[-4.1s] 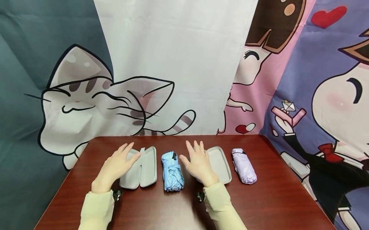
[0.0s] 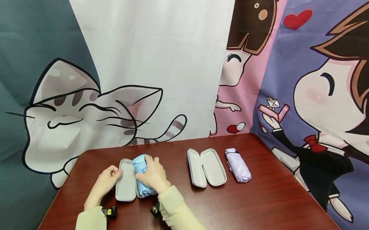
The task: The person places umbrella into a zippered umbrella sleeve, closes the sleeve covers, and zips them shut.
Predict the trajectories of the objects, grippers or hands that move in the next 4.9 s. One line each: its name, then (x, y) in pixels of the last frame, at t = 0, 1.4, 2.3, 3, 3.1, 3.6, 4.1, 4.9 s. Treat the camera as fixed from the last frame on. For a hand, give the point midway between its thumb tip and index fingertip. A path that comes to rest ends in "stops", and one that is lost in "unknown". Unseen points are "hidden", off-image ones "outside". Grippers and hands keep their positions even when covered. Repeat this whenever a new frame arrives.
blue folded umbrella: (144, 174) (147, 175) (147, 172) (148, 171) (148, 171) (148, 173) (152, 173) (152, 173)
right hand: (140, 165) (140, 165) (142, 165) (143, 166) (142, 166) (145, 166) (156, 163) (158, 171)

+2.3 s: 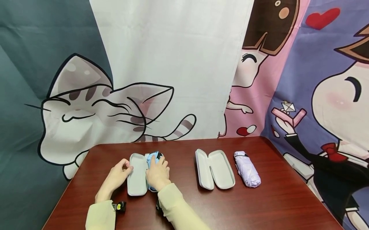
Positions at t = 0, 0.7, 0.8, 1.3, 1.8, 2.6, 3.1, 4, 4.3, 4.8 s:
light blue zippered umbrella case: (146, 174) (146, 175) (146, 175) (146, 174) (146, 174) (147, 174) (146, 173) (153, 171) (156, 171) (159, 171)
left hand: (129, 169) (130, 169) (129, 169) (129, 168) (130, 168) (131, 166) (134, 162) (150, 159) (154, 162) (160, 162)
right hand: (149, 163) (150, 163) (150, 164) (152, 164) (164, 162) (166, 170) stops

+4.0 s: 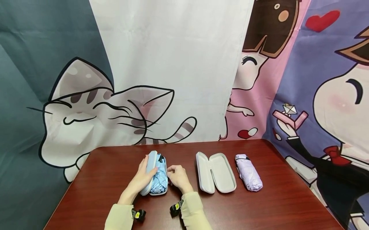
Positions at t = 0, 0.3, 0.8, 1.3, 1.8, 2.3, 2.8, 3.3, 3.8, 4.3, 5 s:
left hand: (150, 162) (154, 164) (160, 165) (164, 168) (165, 169) (165, 170) (166, 170) (166, 170) (166, 168) (160, 167) (152, 171)
right hand: (165, 174) (165, 174) (166, 174) (166, 174) (166, 175) (166, 176) (166, 176) (167, 175) (165, 166) (159, 164) (155, 175)

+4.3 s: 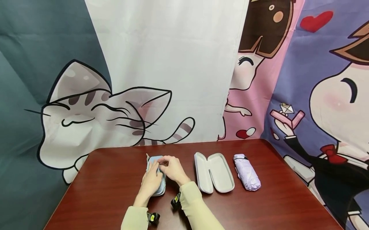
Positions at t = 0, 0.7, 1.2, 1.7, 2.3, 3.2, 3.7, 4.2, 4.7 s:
left hand: (158, 167) (150, 171) (144, 172) (145, 173) (145, 174) (141, 181) (138, 185) (134, 188) (132, 186)
right hand: (157, 165) (153, 176) (155, 181) (155, 183) (154, 183) (152, 182) (152, 182) (151, 181) (149, 180)

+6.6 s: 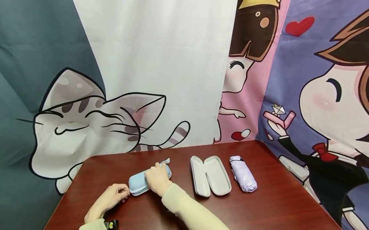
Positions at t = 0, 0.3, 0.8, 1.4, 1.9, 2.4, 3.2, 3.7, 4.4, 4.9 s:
left hand: (127, 197) (129, 198) (129, 198) (128, 198) (127, 198) (130, 198) (137, 194) (137, 194) (138, 195) (143, 198)

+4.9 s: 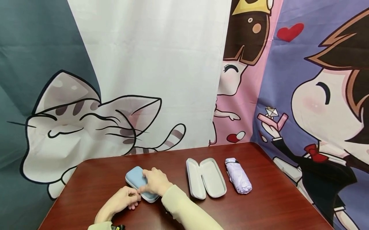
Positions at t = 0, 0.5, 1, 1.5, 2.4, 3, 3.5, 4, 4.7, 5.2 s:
left hand: (139, 201) (138, 203) (138, 203) (137, 202) (128, 202) (122, 201) (120, 201) (123, 202) (126, 202) (126, 202)

